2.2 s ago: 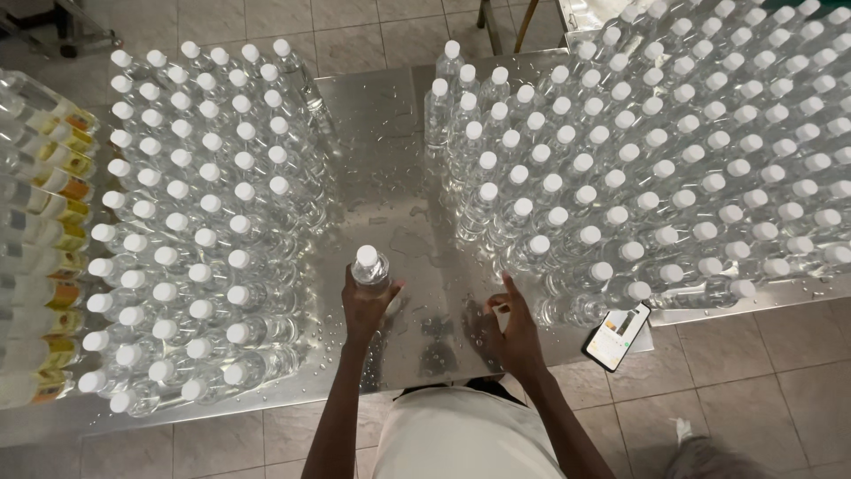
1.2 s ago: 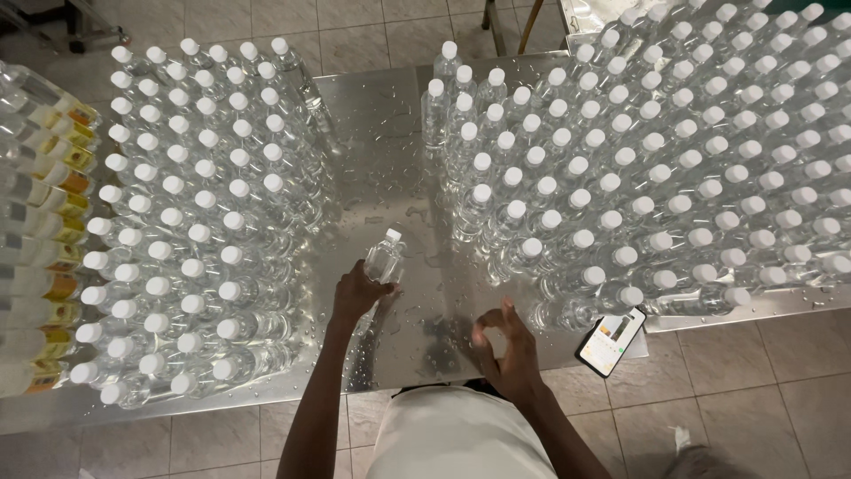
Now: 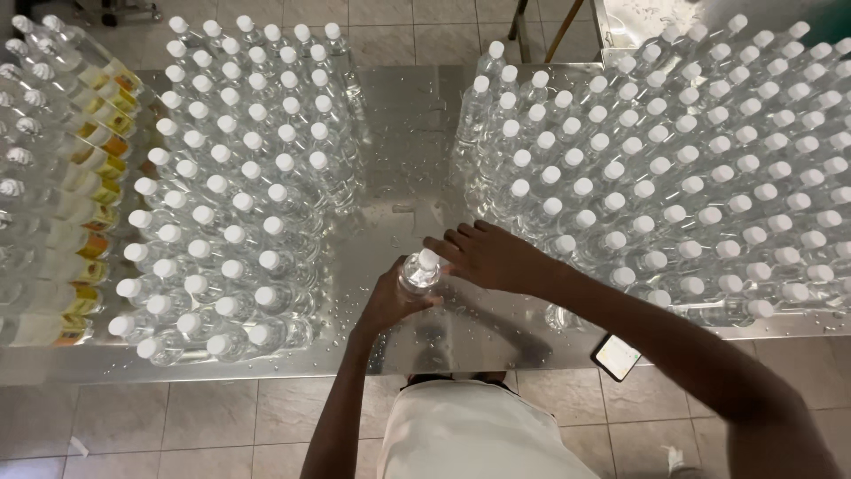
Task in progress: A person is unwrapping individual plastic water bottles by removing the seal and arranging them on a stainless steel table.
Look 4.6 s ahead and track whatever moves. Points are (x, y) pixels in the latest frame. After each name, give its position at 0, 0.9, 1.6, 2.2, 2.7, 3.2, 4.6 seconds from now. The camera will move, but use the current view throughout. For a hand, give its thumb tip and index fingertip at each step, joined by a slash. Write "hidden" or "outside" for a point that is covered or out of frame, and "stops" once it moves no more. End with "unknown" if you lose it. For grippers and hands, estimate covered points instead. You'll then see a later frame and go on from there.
clear plastic water bottle with white cap: (419, 275) (395, 283) (382, 278) (391, 275) (392, 315) (421, 284) (326, 221)
left hand: (442, 307)/(423, 262) (410, 307)/(398, 268) (396, 305)/(391, 265) (402, 297)/(399, 260) (395, 342)/(430, 301) (415, 304)/(419, 264) (449, 171)/(427, 142)
right hand: (450, 273)/(432, 244) (410, 262)/(430, 262) (417, 254)/(441, 278) (413, 254)/(441, 266) (418, 303)/(424, 275) (449, 259)/(453, 279) (442, 327)/(444, 298)

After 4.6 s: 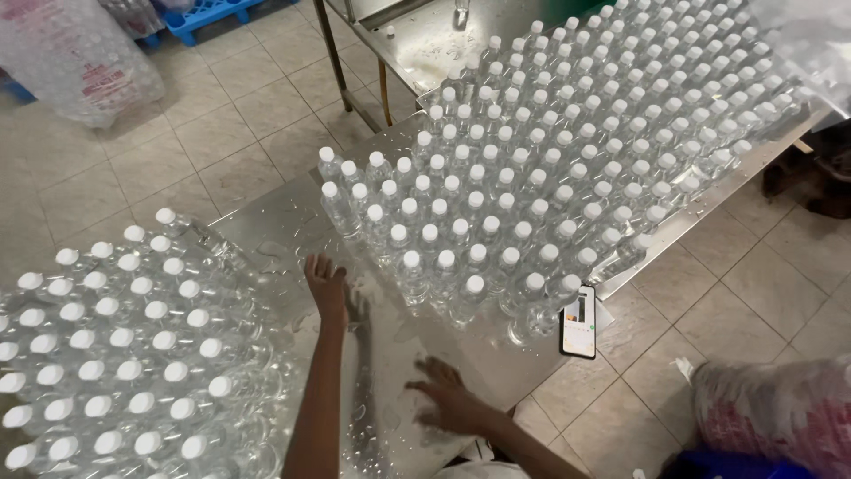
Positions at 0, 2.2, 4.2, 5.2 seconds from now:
clear plastic water bottle with white cap: (247, 395) (360, 394) hidden hidden
black smartphone with lit screen: (577, 321) (577, 321) outside outside
left hand: (343, 269)/(310, 255) (396, 378)/(361, 371) (676, 326)/(705, 336) outside
right hand: (416, 419)/(404, 390) (507, 407)/(517, 405) outside outside

